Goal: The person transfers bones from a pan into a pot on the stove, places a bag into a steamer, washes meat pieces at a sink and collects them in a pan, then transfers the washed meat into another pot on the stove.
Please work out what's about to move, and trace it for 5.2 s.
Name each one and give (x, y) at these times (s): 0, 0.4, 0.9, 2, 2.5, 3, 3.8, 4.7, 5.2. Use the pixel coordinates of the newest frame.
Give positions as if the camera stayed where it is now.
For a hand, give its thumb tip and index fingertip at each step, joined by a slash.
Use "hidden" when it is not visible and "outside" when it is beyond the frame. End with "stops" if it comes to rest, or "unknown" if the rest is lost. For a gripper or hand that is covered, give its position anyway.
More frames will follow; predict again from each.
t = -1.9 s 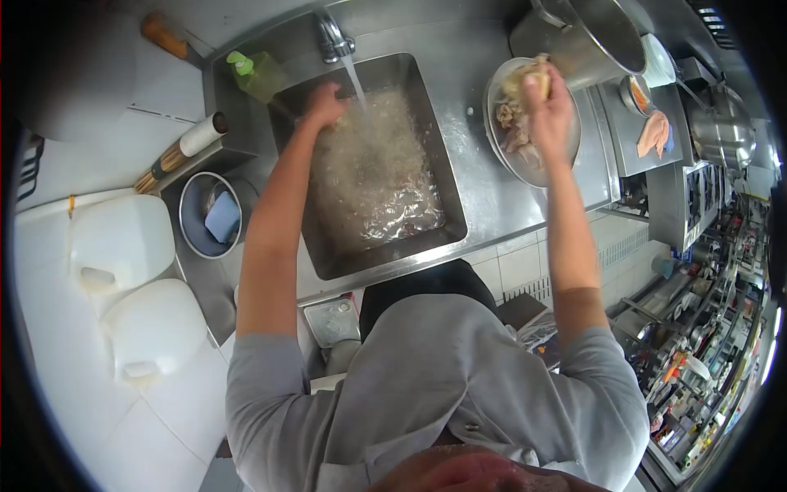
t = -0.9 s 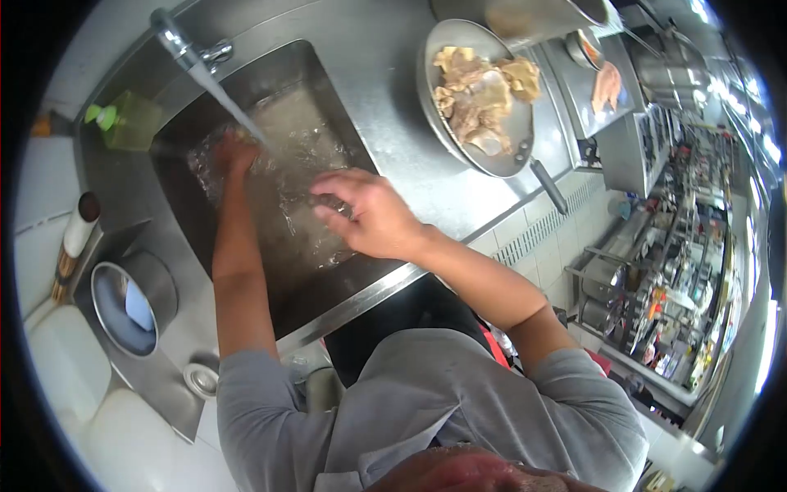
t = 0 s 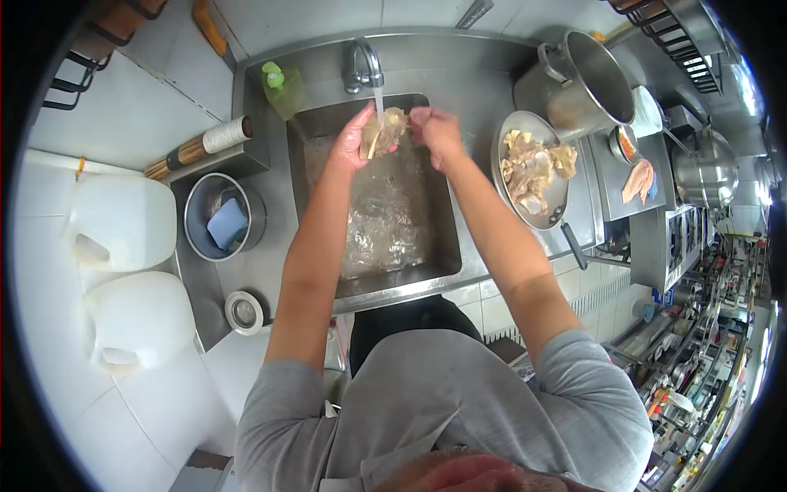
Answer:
meat piece with white bone: (384, 132) (402, 131) (380, 125) (373, 133) (375, 136) (558, 172) (561, 198) stops
rounded brown meat piece: hidden hidden hidden hidden hidden hidden (371, 161) (377, 138) (368, 148)
left hand: (369, 104)/(392, 112) (382, 95)/(387, 102) (375, 107)/(372, 112) (347, 100)/(387, 111) (359, 101)/(383, 113) (400, 223)/(399, 209) (364, 158)/(379, 151) (365, 133)/(382, 123) (369, 138)/(377, 131)
right hand: (414, 111)/(409, 112) (412, 105)/(386, 112) (379, 103)/(377, 105) (380, 98)/(372, 111) (375, 118)/(376, 110) (574, 161)/(571, 160) (466, 128)/(462, 123) (384, 139)/(386, 121) (389, 119)/(389, 116)

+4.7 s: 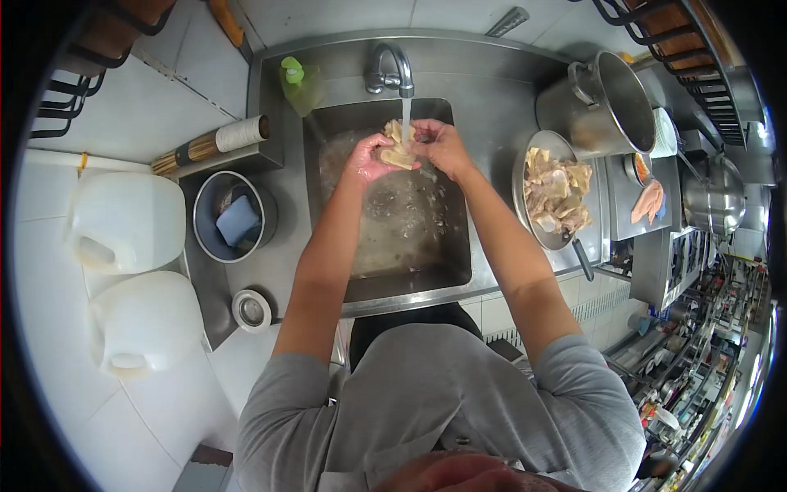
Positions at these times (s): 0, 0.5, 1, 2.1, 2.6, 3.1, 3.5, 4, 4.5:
rounded brown meat piece: (398, 145) (389, 154) (393, 145) (397, 153) (407, 138) (382, 154) (399, 131) (389, 130) (414, 122)
left hand: (386, 139)/(404, 129) (390, 144)/(398, 137) (378, 124)/(396, 133) (380, 126)/(401, 132) (393, 114)/(410, 123) (366, 124)/(381, 131) (388, 115)/(404, 121) (380, 109)/(401, 114) (400, 112)/(415, 115)
right hand: (406, 148)/(409, 128) (413, 127)/(412, 122) (403, 114)/(393, 120) (393, 117)/(388, 118) (435, 117)/(434, 117) (385, 131)/(394, 133) (414, 120)/(425, 113) (397, 115)/(413, 112) (418, 142)/(433, 122)

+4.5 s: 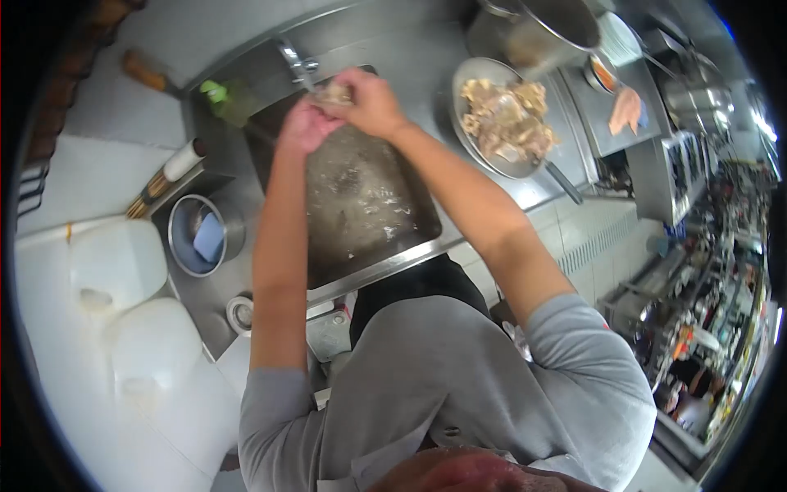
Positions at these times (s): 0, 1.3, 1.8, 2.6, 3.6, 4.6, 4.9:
rounded brown meat piece: (333, 95) (499, 111) stops
left hand: (314, 90)/(330, 88) (258, 275)/(257, 263) (251, 312)/(253, 301) (296, 315)/(297, 301) (304, 329)/(304, 317) (397, 247)/(401, 236) (452, 251)/(452, 239)
right hand: (328, 110)/(339, 86) (306, 70)/(311, 60) (310, 59)/(308, 69) (344, 184)/(345, 184) (342, 190)/(345, 185) (540, 278)/(540, 271) (589, 342)/(590, 337)

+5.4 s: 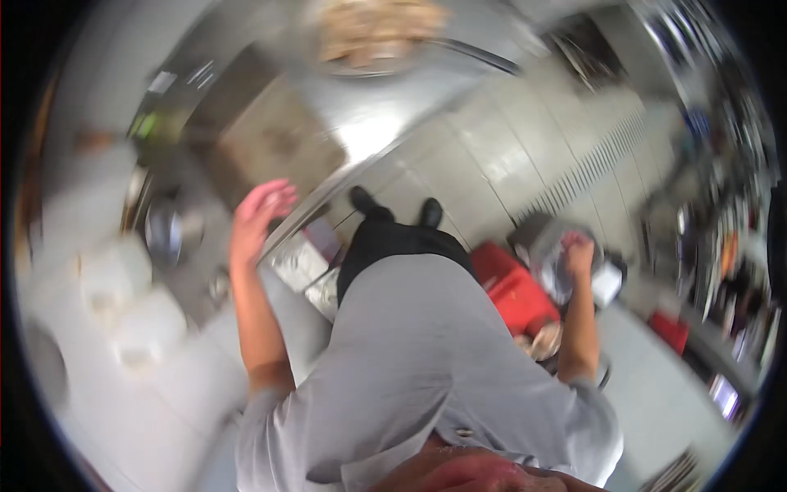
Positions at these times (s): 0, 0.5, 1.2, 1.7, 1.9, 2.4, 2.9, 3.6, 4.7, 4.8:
left hand: (276, 195)/(286, 183) (228, 278)/(233, 268) (256, 309)/(260, 299) (262, 303)/(267, 293) (266, 306)/(271, 296) (265, 301)/(269, 291) (226, 241)/(235, 227) (235, 209)/(247, 194) (242, 304)/(249, 294) (238, 302)/(245, 292)
right hand: (563, 237)/(563, 237) (269, 154)/(265, 143) (289, 147)/(292, 145) (292, 150)/(294, 147) (291, 148)/(294, 147) (281, 156)/(280, 155) (305, 145)/(304, 143) (532, 210)/(537, 210) (293, 161)/(297, 155) (317, 171)/(320, 164)

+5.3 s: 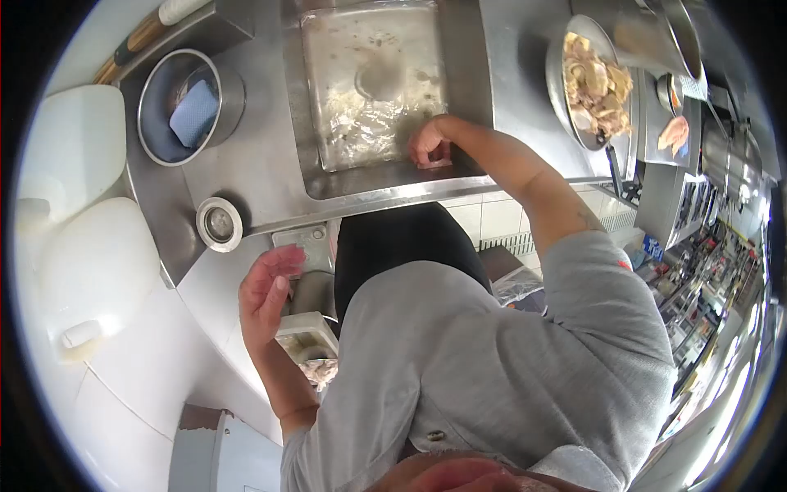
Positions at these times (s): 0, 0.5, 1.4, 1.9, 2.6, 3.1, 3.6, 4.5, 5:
small meat scrap: hidden hidden (371, 108) (344, 75) (406, 25) (402, 31) (359, 51) (638, 71) hidden
left hand: (284, 276)/(291, 249) (305, 272)/(317, 235) (356, 100)/(365, 90) (331, 56)/(345, 54) (404, 18)/(415, 17) (411, 14)/(409, 13) (362, 52)/(359, 29) (624, 64)/(638, 47) (574, 197)/(565, 188)
right hand: (421, 167)/(424, 167) (455, 184)/(434, 171) outside outside (403, 5)/(398, 6) outside outside (589, 165)/(600, 156) (589, 214)/(590, 213)

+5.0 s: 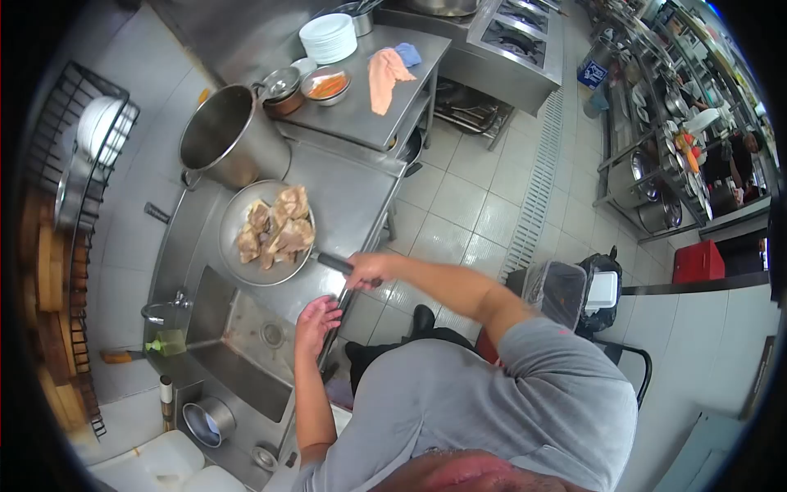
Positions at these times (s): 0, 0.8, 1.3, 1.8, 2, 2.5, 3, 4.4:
metal pan with black handle: (268, 232) (391, 81) (544, 25) (567, 11) (568, 8) outside outside outside
yellowish bony meat piece: (291, 202) (291, 202) (291, 202) (291, 202) (291, 202) (291, 202) (291, 202) outside
left hand: (323, 303)/(329, 296) (482, 128)/(484, 125) (580, 66)/(581, 68) (593, 40)/(594, 44) (592, 34)/(592, 37) (567, 18)/(565, 20) (563, 21)/(559, 22) (578, 25)/(574, 29)
right hand: (349, 287)/(354, 282) (494, 146)/(477, 139) (582, 75)/(581, 75) (594, 46)/(595, 46) (594, 39)/(593, 38) (570, 24)/(565, 23) (573, 23)/(569, 24) outside

